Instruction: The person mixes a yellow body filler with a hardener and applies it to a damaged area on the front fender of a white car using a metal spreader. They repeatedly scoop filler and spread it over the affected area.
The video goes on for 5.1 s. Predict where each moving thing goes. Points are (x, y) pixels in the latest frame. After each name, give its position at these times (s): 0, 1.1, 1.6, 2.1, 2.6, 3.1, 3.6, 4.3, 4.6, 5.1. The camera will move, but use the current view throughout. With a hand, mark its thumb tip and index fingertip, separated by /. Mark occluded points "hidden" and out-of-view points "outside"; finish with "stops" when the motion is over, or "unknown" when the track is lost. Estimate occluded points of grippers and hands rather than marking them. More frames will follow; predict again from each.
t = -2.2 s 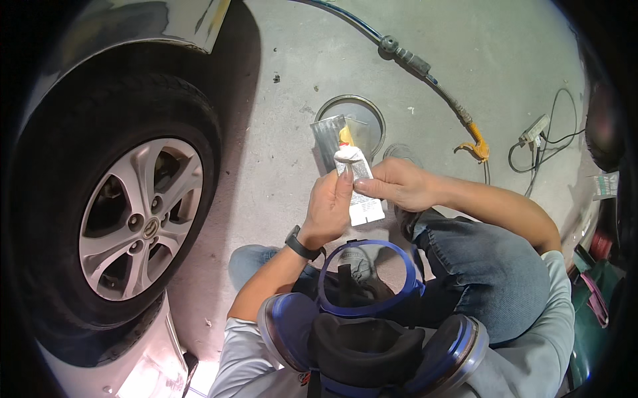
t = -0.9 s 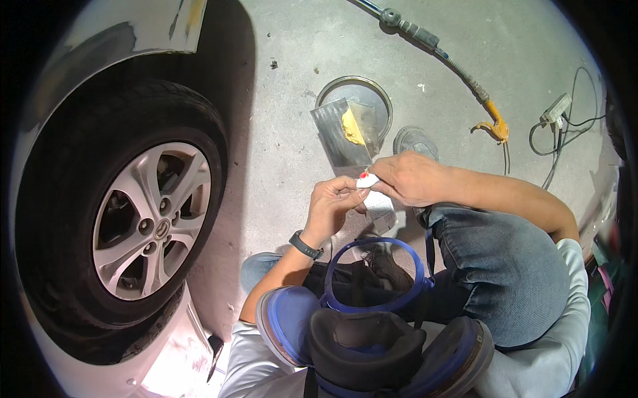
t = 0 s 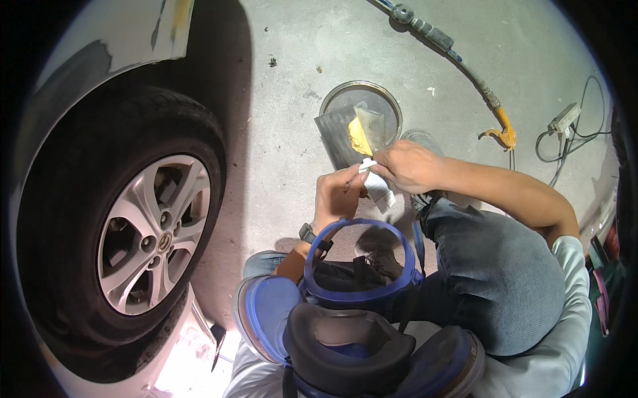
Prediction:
white hardener tube: (378, 187) (383, 191) (416, 141) (427, 90) hidden hidden hidden hidden hidden hidden
rectangular steel mixing plate: (340, 139) (340, 139) (344, 143) (344, 144) (293, 135) outside hidden (162, 108) (235, 128) (251, 124)
filler-stained metal spreader: (372, 128) (372, 128) (372, 128) (372, 128) (399, 66) (380, 23) hidden (187, 55) (247, 97) (266, 99)
left hand: (364, 174)/(369, 169) (368, 173)/(369, 180) (338, 161)/(327, 159) (343, 157)/(351, 152) (281, 146)/(294, 121) (175, 10)/outside unknown
right hand: (372, 169)/(387, 169) (373, 169)/(387, 169) (413, 120)/(426, 127) (402, 116)/(402, 112) (388, 30)/(385, 11) outside unknown

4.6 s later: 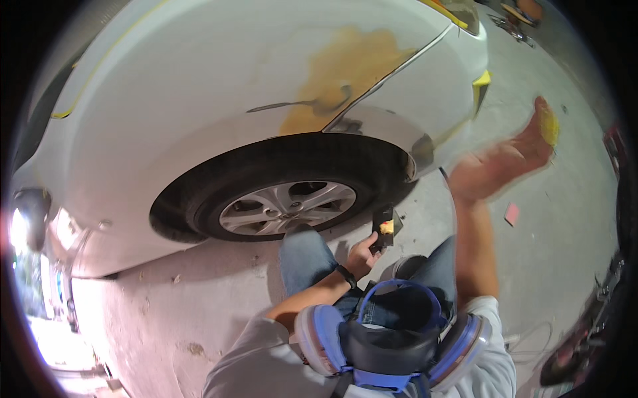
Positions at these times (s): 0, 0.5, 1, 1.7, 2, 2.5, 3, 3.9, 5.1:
rectangular steel mixing plate: (384, 228) (386, 232) (387, 229) (385, 228) (421, 214) (426, 221) (412, 212) (409, 228) (400, 216)
filler-stained metal spreader: (398, 223) (401, 231) (400, 229) (398, 228) (439, 220) (464, 235) (421, 252) (417, 258) (409, 247)
left hand: (374, 233)/(382, 232) (375, 236)/(381, 238) (378, 232)/(384, 232) (377, 232)/(384, 235) (405, 220)/(416, 219) (415, 220)/(416, 230) (403, 213)/(409, 216) (401, 229)/(405, 217) (391, 213)/(400, 204)
right hand: (489, 131)/(525, 107) (341, 86)/(389, 42) (315, 133)/(339, 67) (425, 108)/(454, 90) (450, 227)/(441, 222) (481, 225)/(474, 215) (430, 245)/(429, 239) (423, 271)/(423, 266) (419, 261)/(420, 259)

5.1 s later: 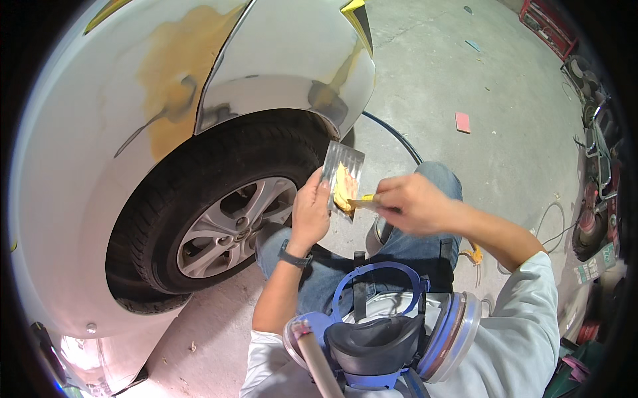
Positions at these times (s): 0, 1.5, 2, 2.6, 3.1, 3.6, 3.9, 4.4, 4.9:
rectangular steel mixing plate: (342, 179) (347, 182) (341, 190) (329, 196) (324, 197) (339, 217) (330, 210) (314, 188) (327, 197)
filler-stained metal spreader: (367, 204) (371, 171) (362, 185) (358, 220) (354, 221) (368, 207) (382, 189) (374, 217) (243, 160)
left hand: (328, 180)/(334, 167) (329, 189)/(332, 175) (326, 196)/(328, 177) (320, 201)/(320, 188) (311, 200)/(313, 188) (321, 224)/(330, 205) (310, 219)/(316, 201) (312, 210)/(315, 205) (322, 215)/(331, 212)
right hand: (383, 211)/(382, 209) (387, 181)/(387, 176) (379, 198)/(378, 194) (375, 218)/(364, 214) (383, 221)/(371, 215) (388, 223)/(388, 218) (394, 196)/(388, 186) (382, 212)/(387, 218) (256, 147)/(253, 147)

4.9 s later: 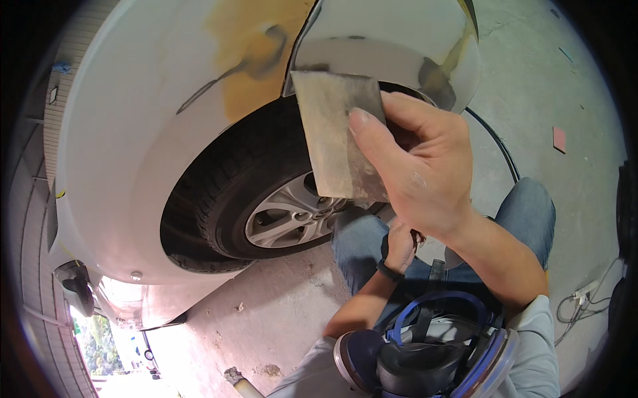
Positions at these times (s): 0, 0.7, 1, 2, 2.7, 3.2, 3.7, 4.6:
rectangular steel mixing plate: (422, 193) (434, 207) (439, 214) (437, 208) (437, 186) (426, 204) (434, 200) (444, 197)
filler-stained metal spreader: (341, 135) (345, 173) (359, 112) (480, 180) (471, 217) (484, 197) (470, 213) (467, 210)
left hand: (411, 210)/(421, 209) (413, 211)/(413, 198) (426, 210)/(435, 211) (415, 209)/(426, 196) (422, 192)/(426, 183) (412, 209)/(419, 191) (422, 199)/(427, 184) (428, 196)/(431, 177)
right hand: (360, 122)/(355, 121) (355, 154)/(365, 168) (370, 91)/(363, 90) (487, 164)/(484, 157) (479, 237)/(478, 221) (491, 214)/(489, 207) (475, 222)/(479, 221) (475, 228)/(477, 221)

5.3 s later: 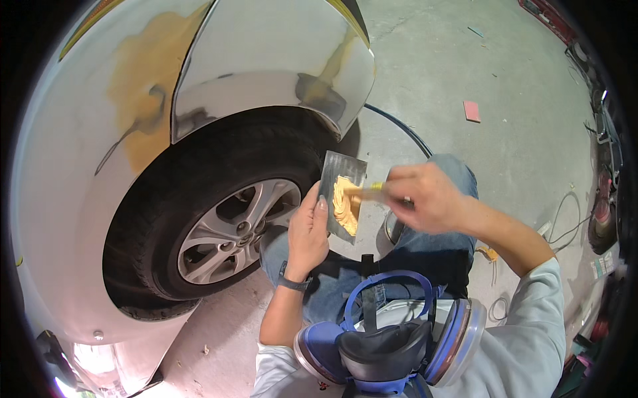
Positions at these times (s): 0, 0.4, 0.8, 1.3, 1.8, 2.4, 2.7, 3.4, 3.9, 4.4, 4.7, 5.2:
rectangular steel mixing plate: (341, 196) (340, 193) (347, 199) (336, 209) (357, 205) (344, 183) (335, 213) (339, 201) (343, 199) (349, 197) (346, 199) (343, 203)
filler-stained metal spreader: (371, 195) (365, 220) (365, 184) (375, 197) (378, 189) (351, 223) (372, 212) (369, 211) (374, 197) (374, 187) (364, 189) (358, 193)
left hand: (324, 199)/(326, 180) (326, 198)/(327, 179) (328, 203)/(329, 182) (313, 216)/(323, 195) (336, 207)/(342, 186) (327, 204)/(330, 186) (317, 225)/(325, 209) (325, 205)/(326, 192) (325, 205)/(322, 184) (328, 204)/(324, 184) (323, 207)/(319, 186) (324, 210)/(323, 189)
right hand: (387, 204)/(392, 202) (386, 228)/(385, 223) (385, 199)/(384, 194) (401, 215)/(394, 210) (384, 176)/(384, 157) (384, 239)/(368, 235) (391, 227)/(376, 217) (381, 220)/(381, 213) (382, 206)/(388, 201) (384, 208)/(386, 203) (386, 216)/(385, 208) (383, 211)/(378, 205)

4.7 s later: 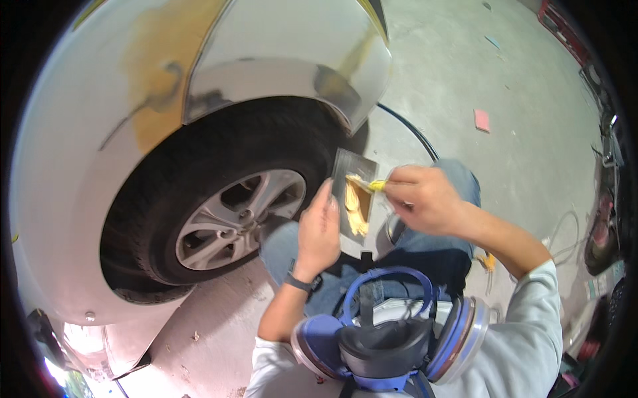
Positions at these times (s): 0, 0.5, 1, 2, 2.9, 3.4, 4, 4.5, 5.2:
rectangular steel mixing plate: (353, 195) (350, 199) (343, 212) (333, 186) (337, 190) (358, 195) stops
filler-stained metal spreader: (373, 187) (366, 190) (374, 207) (385, 216) (369, 245) (134, 58) (149, 59) (152, 24) (146, 36)
left hand: (330, 201)/(327, 180) (331, 205)/(331, 183) (319, 220)/(328, 199) (315, 191)/(321, 178) (318, 193)/(324, 177) (343, 191)/(351, 187) (346, 192)/(354, 192) stops
right hand: (392, 215)/(392, 207) (390, 210)/(385, 203) (399, 224)/(394, 218) (391, 209)/(384, 200) (391, 244)/(368, 241) (179, 75)/(145, 71) (176, 83)/(152, 80) (213, 20)/(166, 23) (186, 37)/(151, 38)

